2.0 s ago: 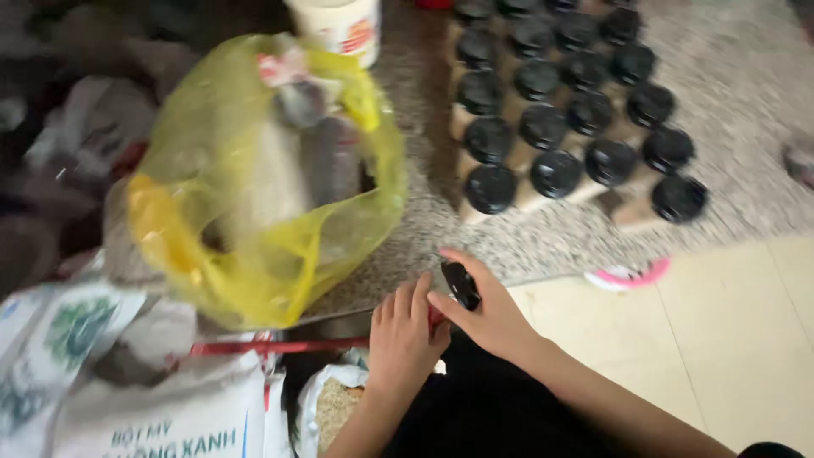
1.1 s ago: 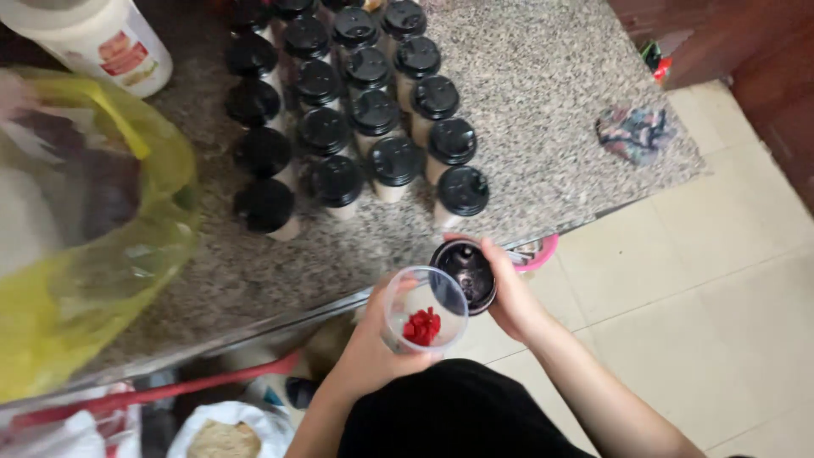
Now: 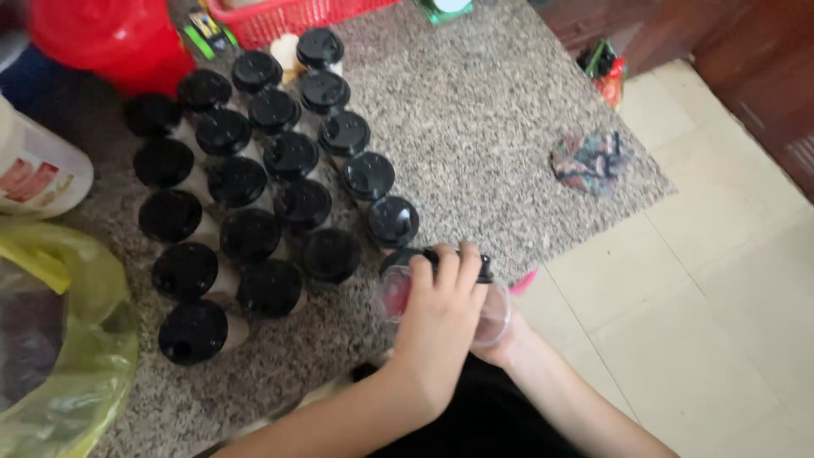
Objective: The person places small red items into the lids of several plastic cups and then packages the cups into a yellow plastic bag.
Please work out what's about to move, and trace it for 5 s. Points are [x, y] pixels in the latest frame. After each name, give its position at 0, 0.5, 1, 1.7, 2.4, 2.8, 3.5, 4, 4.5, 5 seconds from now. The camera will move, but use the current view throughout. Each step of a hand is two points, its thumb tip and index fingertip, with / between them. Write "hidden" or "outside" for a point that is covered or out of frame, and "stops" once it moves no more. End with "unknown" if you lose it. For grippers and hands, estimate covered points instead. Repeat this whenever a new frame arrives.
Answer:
clear plastic cup: [439, 303] [504, 180] [524, 118] [483, 162] [487, 173] stops
loose black cup lid: [460, 265] [496, 146] [487, 120] [462, 146] [433, 187] stops
handful of red lid stoppers: [398, 296] [530, 181] [508, 132] [507, 138] [524, 127] [505, 189] [389, 316] [342, 373] [347, 376] [352, 371]
red lid stopper: hidden hidden hidden hidden hidden hidden [393, 311] [415, 276] [399, 283] [411, 276]
left hand: [470, 300]/[468, 270] [504, 185]/[489, 160] [519, 174]/[489, 122] [509, 178]/[456, 161] [489, 200]/[461, 202] [459, 180]/[469, 157] [359, 303]/[367, 269] [317, 358]/[321, 331] [324, 361]/[327, 340] [329, 354]/[335, 332]
right hand: [465, 288]/[444, 278] [498, 167]/[471, 173] [494, 110]/[493, 108] [499, 119]/[505, 110] [513, 103]/[518, 102] [526, 141]/[494, 177] [410, 309]/[402, 298] [426, 269]/[430, 266] [408, 280]/[417, 280] [414, 295]/[436, 270]

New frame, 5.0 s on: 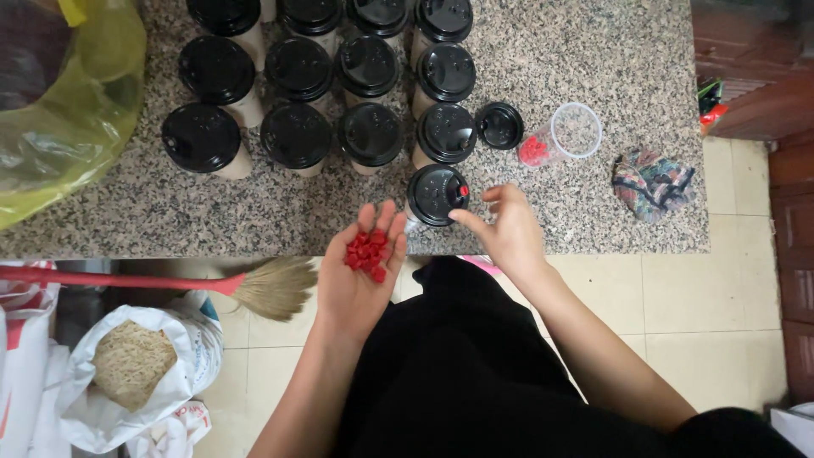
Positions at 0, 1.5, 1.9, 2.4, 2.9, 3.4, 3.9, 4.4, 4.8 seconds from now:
handful of red lid stoppers: [368, 253] [432, 182] [410, 199] [387, 176] [381, 178] [376, 174] [378, 173] [381, 168] [406, 152]
red lid stopper: hidden hidden [437, 161] [505, 145] [474, 143] [486, 128] [486, 145] stops
left hand: [351, 226]/[369, 208] [437, 152]/[464, 148] [425, 173]/[450, 175] [396, 146]/[428, 145] [388, 148]/[419, 146] [382, 144]/[414, 141] [383, 142]/[414, 141] [387, 136]/[418, 133] [412, 118]/[448, 116]
right hand: [455, 215]/[488, 202] [453, 166]/[459, 149] [433, 182]/[438, 170] [508, 166]/[506, 157] [481, 174]/[472, 155] [489, 161]/[491, 128] [490, 165]/[498, 146] [491, 160]/[505, 119] [430, 139]/[435, 116]

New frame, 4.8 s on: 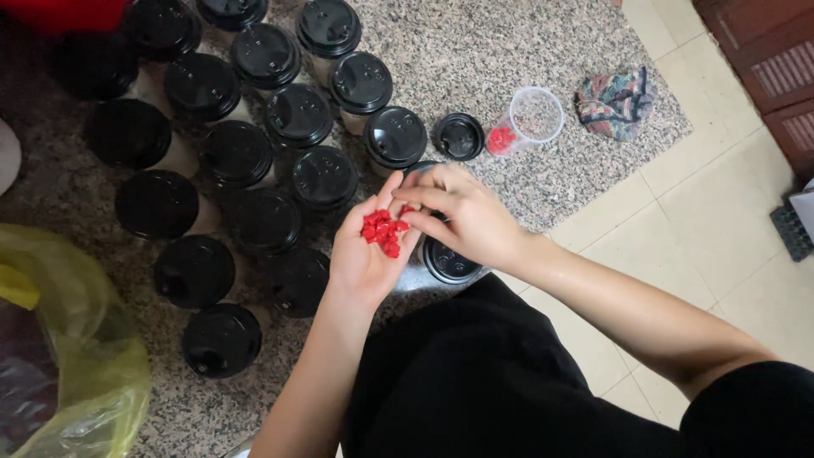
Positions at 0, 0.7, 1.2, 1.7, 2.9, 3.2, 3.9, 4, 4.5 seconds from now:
handful of red lid stoppers: [383, 232] [356, 235] [359, 237] [362, 241] [357, 196] [337, 198] [314, 217] stops
red lid stopper: [403, 212] [389, 138] [387, 127] [388, 136] stops
red lid stopper: hidden hidden hidden hidden [362, 178] [358, 172] [357, 59] [357, 56] [350, 68]
left hand: [371, 199]/[400, 175] [344, 203]/[368, 175] [345, 207]/[369, 178] [347, 211]/[370, 183] [340, 162]/[367, 134] [316, 167]/[340, 133] [294, 185]/[317, 149] stops
right hand: [408, 224]/[400, 201] [403, 143]/[389, 135] [388, 137]/[390, 114] [388, 141]/[392, 132] [370, 192]/[363, 164] [362, 177]/[362, 171] [357, 65]/[361, 54] [359, 64]/[361, 53] [355, 68]/[358, 60]

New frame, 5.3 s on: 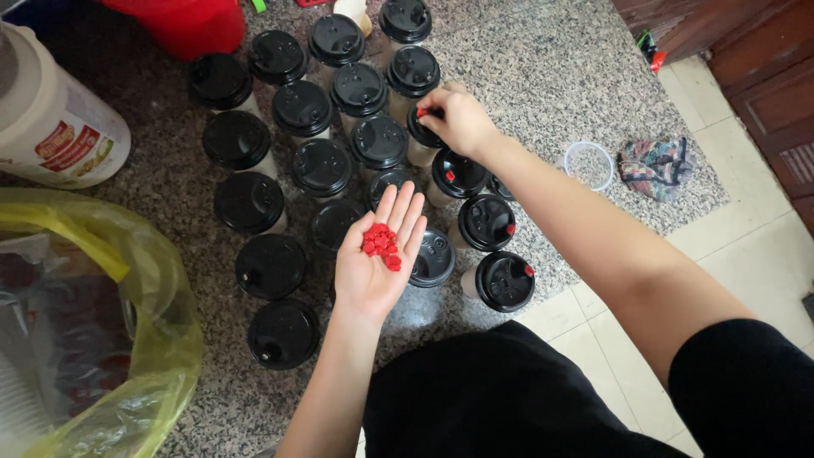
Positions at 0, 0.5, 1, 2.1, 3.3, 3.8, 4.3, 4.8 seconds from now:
handful of red lid stoppers: [382, 244] [371, 262] [418, 307] [441, 291] [438, 274] [433, 289] stops
red lid stopper: [421, 113] [424, 105] [403, 117] [401, 118] [411, 110] [408, 117] [405, 120] [402, 122]
left hand: [371, 214]/[394, 185] [350, 233]/[365, 196] [391, 287]/[393, 248] [413, 271]/[407, 235] [414, 255]/[411, 220] [408, 270]/[403, 235] stops
right hand: [424, 121]/[423, 108] [434, 109]/[438, 104] [407, 112]/[404, 110] [409, 119]/[397, 117] [415, 116]/[413, 101] [413, 116]/[399, 115] stops

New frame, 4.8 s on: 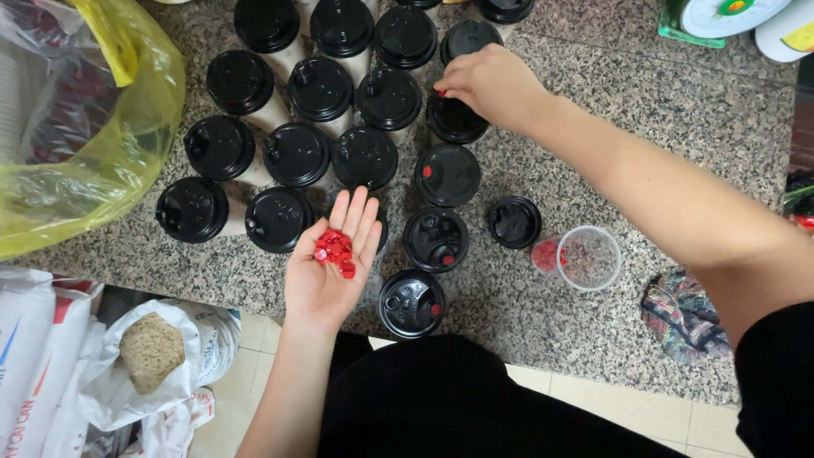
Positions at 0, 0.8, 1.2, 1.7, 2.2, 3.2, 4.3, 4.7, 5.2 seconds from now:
handful of red lid stoppers: [334, 251] [357, 227] [363, 221] [340, 231] [334, 236] [340, 221] [322, 222] [329, 221] [334, 222]
red lid stopper: hidden hidden [378, 213] [486, 57] [484, 61] [485, 55] stops
left hand: [322, 222]/[346, 191] [342, 195]/[371, 166] [345, 189]/[375, 157] [328, 200]/[345, 173] [321, 205]/[338, 179] [323, 192]/[346, 159] [305, 192]/[317, 161] [313, 193]/[324, 160] [318, 194]/[328, 161]
right hand: [448, 96]/[440, 88] [378, 225]/[372, 211] [386, 227]/[383, 213] [491, 59]/[481, 51] [491, 60]/[489, 61] [387, 188]/[383, 173] outside outside outside

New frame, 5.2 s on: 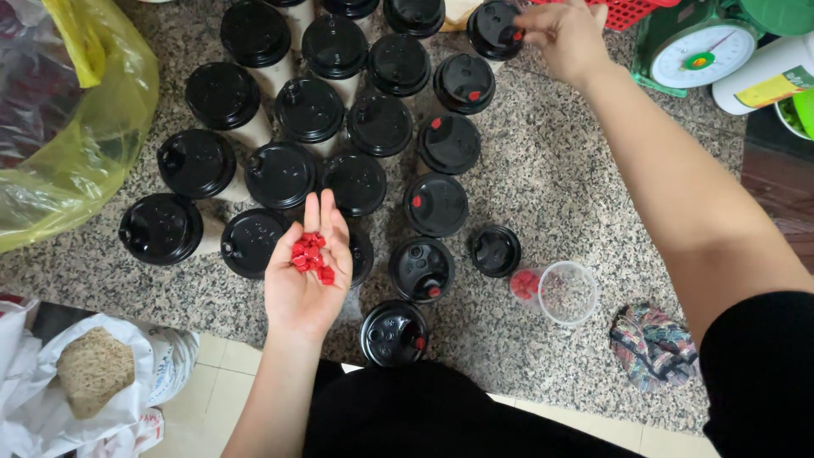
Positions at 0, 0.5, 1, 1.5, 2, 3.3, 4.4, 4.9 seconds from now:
handful of red lid stoppers: [312, 256] [312, 252] [275, 271] [209, 292] [191, 311] [194, 312] [125, 360] [122, 348]
red lid stopper: [518, 36] [496, 34] stops
red lid stopper: hidden hidden [278, 304] [327, 261] [273, 281] hidden [271, 282] hidden
red lid stopper: hidden hidden hidden hidden hidden [200, 345] [185, 276] [158, 297]
left hand: [296, 227]/[308, 192] [294, 224]/[310, 192] [257, 243]/[274, 207] [193, 266]/[202, 237] [170, 287]/[176, 258] [172, 289]/[185, 250] [100, 345]/[86, 317] [91, 329]/[94, 291]
right hand: [533, 36]/[519, 22] [404, 180]/[402, 173] [296, 314]/[303, 303] [335, 265]/[342, 256] [296, 268]/[287, 271] [212, 349]/[220, 336] [208, 266]/[197, 271] [143, 317]/[125, 293]

